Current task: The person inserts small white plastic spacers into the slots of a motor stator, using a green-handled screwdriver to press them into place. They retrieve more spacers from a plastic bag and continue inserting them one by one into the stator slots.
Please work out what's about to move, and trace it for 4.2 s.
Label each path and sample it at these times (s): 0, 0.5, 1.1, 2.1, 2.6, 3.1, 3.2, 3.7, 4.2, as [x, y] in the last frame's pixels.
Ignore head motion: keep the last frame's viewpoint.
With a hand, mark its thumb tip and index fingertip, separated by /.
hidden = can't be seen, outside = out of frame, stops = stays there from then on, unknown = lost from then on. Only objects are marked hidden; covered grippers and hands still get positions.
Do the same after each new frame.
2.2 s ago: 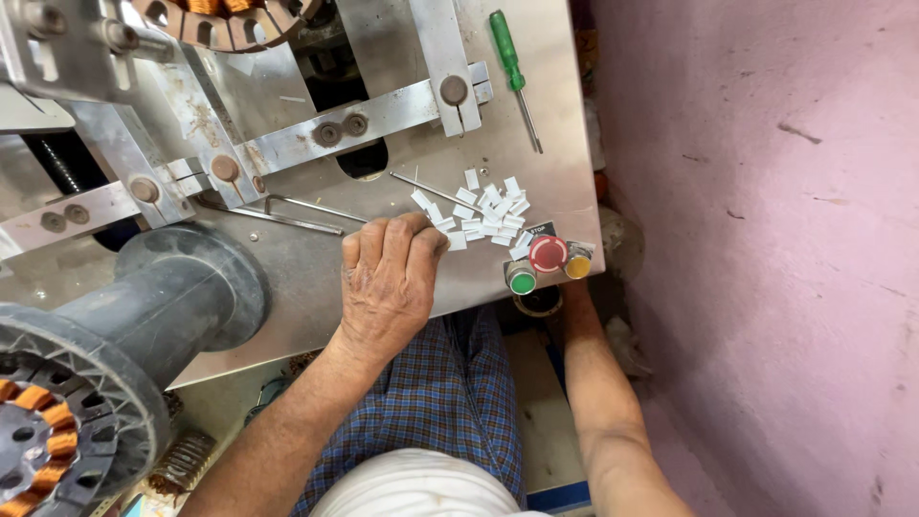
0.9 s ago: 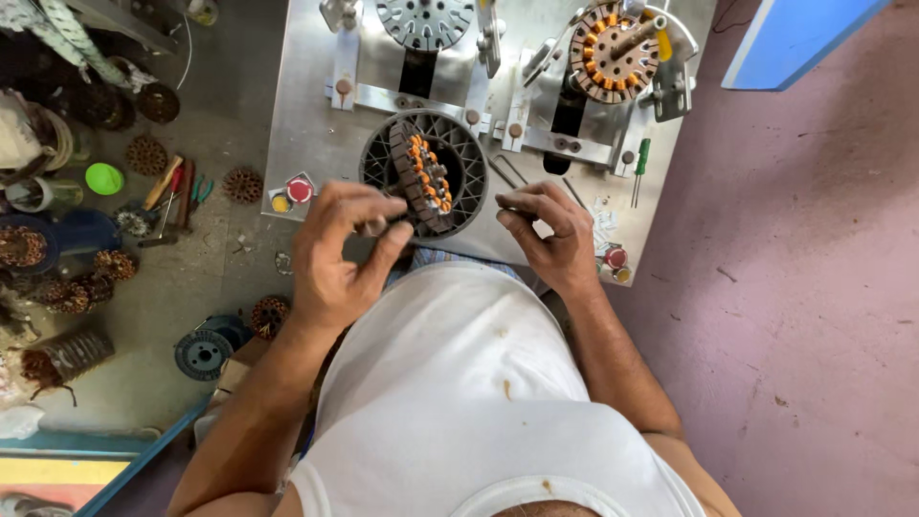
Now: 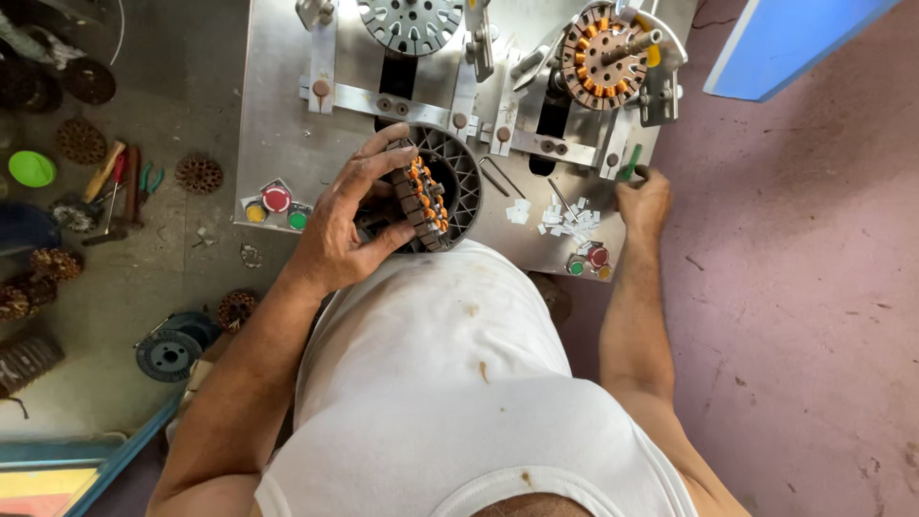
green-handled screwdriver: [627, 172] [515, 227] [497, 209] [483, 174] [481, 147] [493, 180] [500, 164] [470, 281] [372, 286]
copper-wound motor stator with shaft: [418, 195] [427, 185] [422, 187] [422, 171] [419, 176] [411, 171] [408, 168] [379, 200] [379, 200]
left hand: [420, 233]/[413, 155] [424, 226]/[416, 149] [418, 222]/[413, 154] [435, 240]/[402, 185] [434, 237]/[390, 213] [433, 228]/[394, 203] [431, 225]/[394, 200] [474, 317]/[462, 270] [412, 271]/[410, 253]
right hand: [625, 184]/[636, 167] [498, 229]/[522, 216] [460, 214]/[496, 202] [445, 187]/[473, 155] [443, 175]/[475, 131] [442, 182]/[485, 138] [459, 177]/[493, 147] [479, 298]/[487, 275] [519, 260]/[517, 237]

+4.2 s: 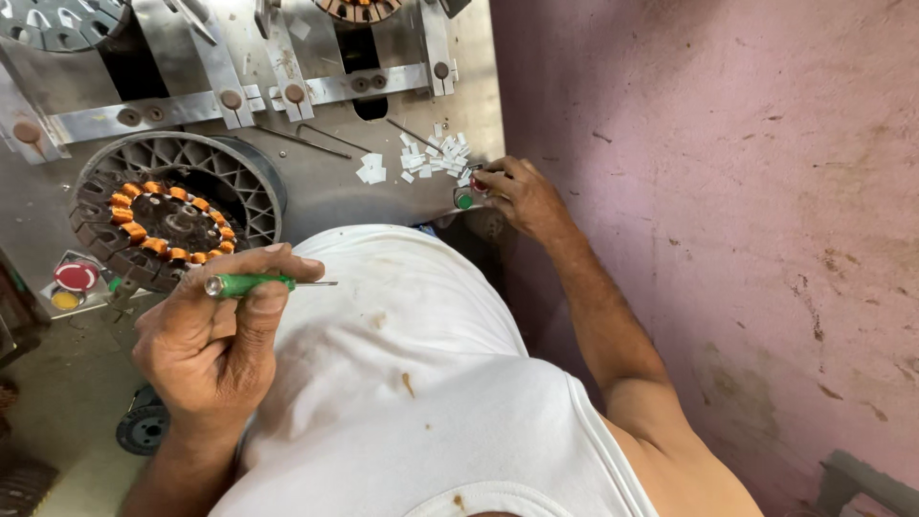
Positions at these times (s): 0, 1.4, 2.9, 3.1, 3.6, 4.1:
green-handled screwdriver: [273, 284] outside [100, 209] [104, 198] [126, 155] [126, 155]
small white plastic spacer: hidden hidden hidden hidden [432, 170] [402, 216]
left hand: [272, 286]/[272, 258] [247, 303]/[227, 274] [185, 205]/[179, 198] [181, 212]/[180, 212] [162, 226]/[149, 218] [390, 224]/[384, 203]
right hand: [487, 202]/[480, 175] [500, 224]/[527, 183] [449, 180]/[451, 167] [445, 182]/[447, 172] [432, 176]/[441, 174] [415, 221]/[423, 215]

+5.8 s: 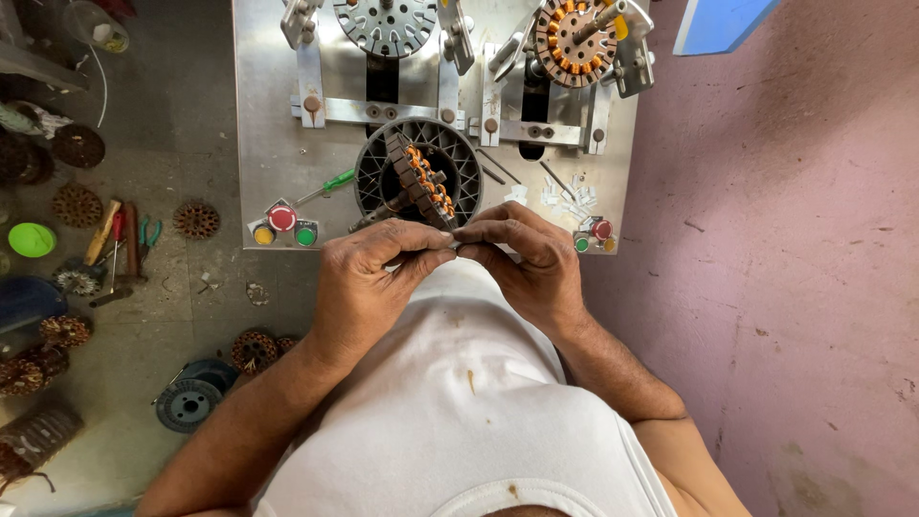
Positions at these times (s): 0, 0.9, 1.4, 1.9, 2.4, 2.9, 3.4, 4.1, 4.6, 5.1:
copper-wound motor stator with shaft: [419, 181] [443, 192] [444, 200] [447, 203] [448, 205] [450, 204] [450, 205] [447, 207] [444, 201] [436, 198]
small white plastic spacer: [455, 244] [462, 205] [461, 209] [461, 212] hidden hidden hidden hidden hidden hidden
left hand: [452, 253]/[445, 242] [448, 224]/[434, 154] [444, 221]/[437, 161] [442, 221]/[436, 167] [443, 222]/[435, 168] [443, 221]/[435, 170] [447, 237]/[435, 173] [444, 233]/[430, 175] [446, 231]/[428, 169] [442, 235]/[409, 165]
right hand: [460, 251]/[461, 235] [471, 212]/[476, 207] [472, 219]/[467, 211] [476, 217]/[472, 205] [471, 217]/[466, 206] [467, 216]/[462, 208] [466, 219]/[459, 210] [461, 222]/[454, 210] stops

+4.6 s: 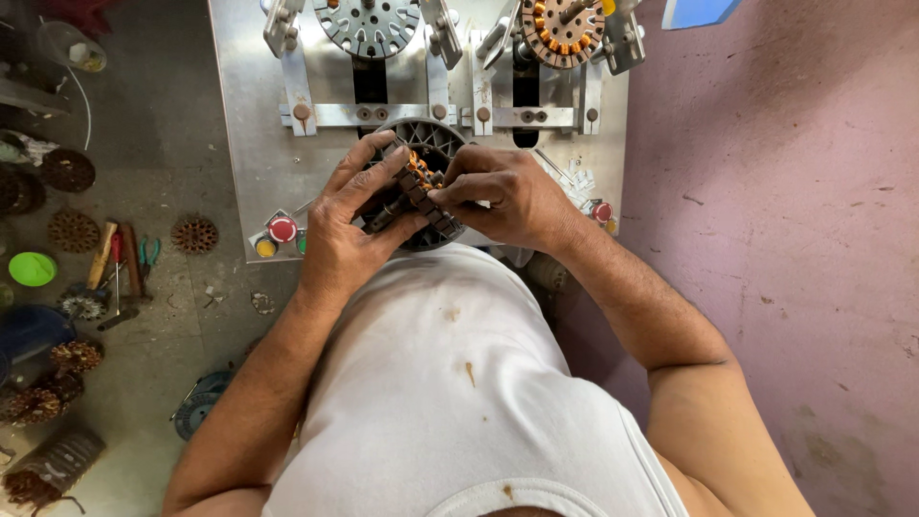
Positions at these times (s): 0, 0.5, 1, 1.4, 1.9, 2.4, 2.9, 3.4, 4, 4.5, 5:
green-handled screwdriver: [308, 195] [308, 195] [308, 195] [308, 195] [308, 195] [308, 195] [308, 195] [308, 195] [308, 195] [313, 92] [310, 207]
copper-wound motor stator with shaft: [421, 192] [412, 189] [415, 190] [417, 189] [405, 198] [357, 227] [324, 198] [307, 117] [409, 96] [449, 125] [449, 125]
left hand: [427, 222]/[405, 155] [423, 227]/[384, 151] [414, 218]/[404, 206] [417, 218]/[409, 208] [365, 213]/[355, 195] [389, 288]/[296, 176] [345, 269]/[261, 159] [298, 185]/[257, 85] [408, 144]/[378, 51] [295, 117]/[284, 102] [306, 214]/[298, 203]
right hand: [447, 206]/[438, 198] [439, 206]/[432, 193] [438, 203]/[443, 200] [443, 210]/[426, 169] [532, 183]/[537, 168] [558, 210]/[562, 202] [553, 212]/[559, 202] [551, 175]/[560, 166] [510, 148]/[516, 135] [515, 168]/[520, 153] [524, 214]/[528, 203]

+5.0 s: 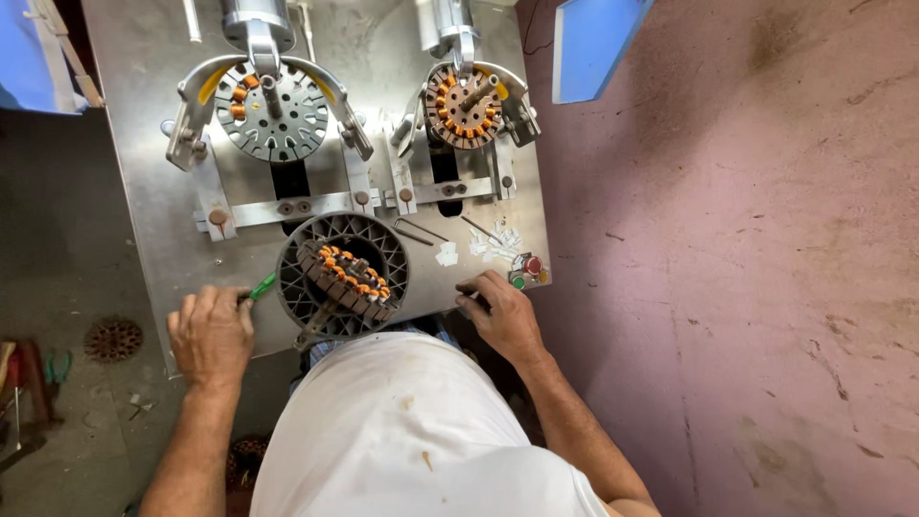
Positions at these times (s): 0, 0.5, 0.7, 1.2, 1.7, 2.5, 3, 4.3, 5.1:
green-handled screwdriver: [254, 294] [248, 271] [245, 261] [199, 242] [366, 253] [578, 240] [547, 242] [553, 246] [556, 201]
copper-wound motor stator with shaft: [346, 281] [346, 281] [346, 281] [346, 281] [346, 281] [478, 205] [490, 201] [487, 196] [475, 194]
left hand: [250, 302]/[241, 292] [263, 283]/[258, 272] [246, 277]/[240, 270] [219, 258]/[210, 251] [369, 266]/[363, 245] [460, 243]/[441, 181] [487, 226]/[475, 155] [485, 228]/[482, 175] [485, 234]/[447, 178]
right hand: [460, 298]/[464, 287] [540, 274]/[547, 265] [540, 272]/[545, 263] [532, 280]/[534, 272] [525, 241]/[524, 209] [570, 245]/[598, 232] [517, 240]/[561, 233] [519, 228]/[545, 228] [519, 203]/[550, 187]

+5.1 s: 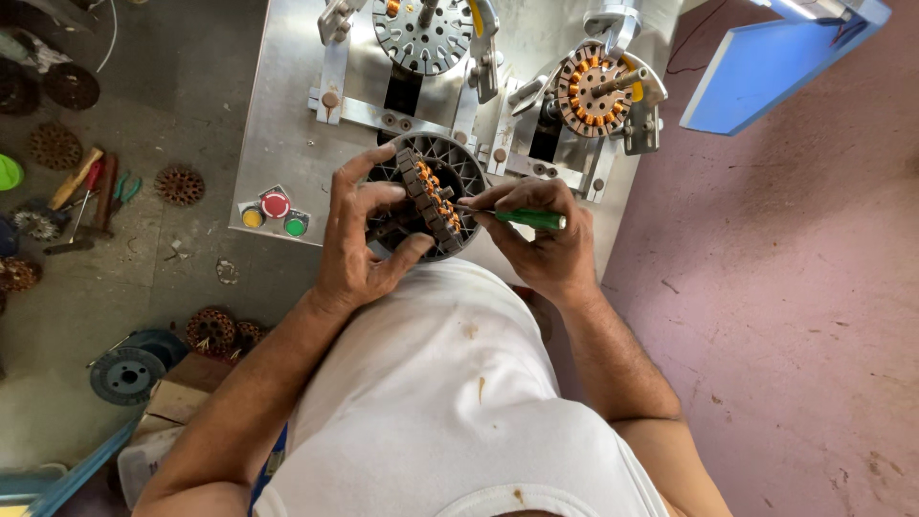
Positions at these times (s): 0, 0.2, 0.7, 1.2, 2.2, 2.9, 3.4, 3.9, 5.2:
green-handled screwdriver: [508, 215] [472, 213] [465, 220] [448, 149] [429, 280] hidden hidden [361, 206] [361, 206]
copper-wound motor stator with shaft: [429, 200] [422, 201] [414, 203] [410, 193] [409, 214] stops
small white plastic spacer: hidden hidden hidden hidden hidden hidden hidden [464, 286] [457, 266]
left hand: [440, 244]/[407, 184] [449, 253]/[411, 209] [449, 242]/[394, 221] [445, 241]/[395, 218] [440, 315]/[407, 259] [242, 283]/[242, 278] [262, 271]/[263, 258] [396, 311]/[385, 284] [455, 278]/[450, 261]
right hand: [477, 217]/[507, 204] [457, 211]/[492, 185] [445, 205]/[465, 191] [436, 167]/[453, 110] [428, 309]/[426, 271] [483, 273]/[485, 265] [471, 259]/[482, 258] [476, 291]/[478, 270] [465, 275]/[469, 258]

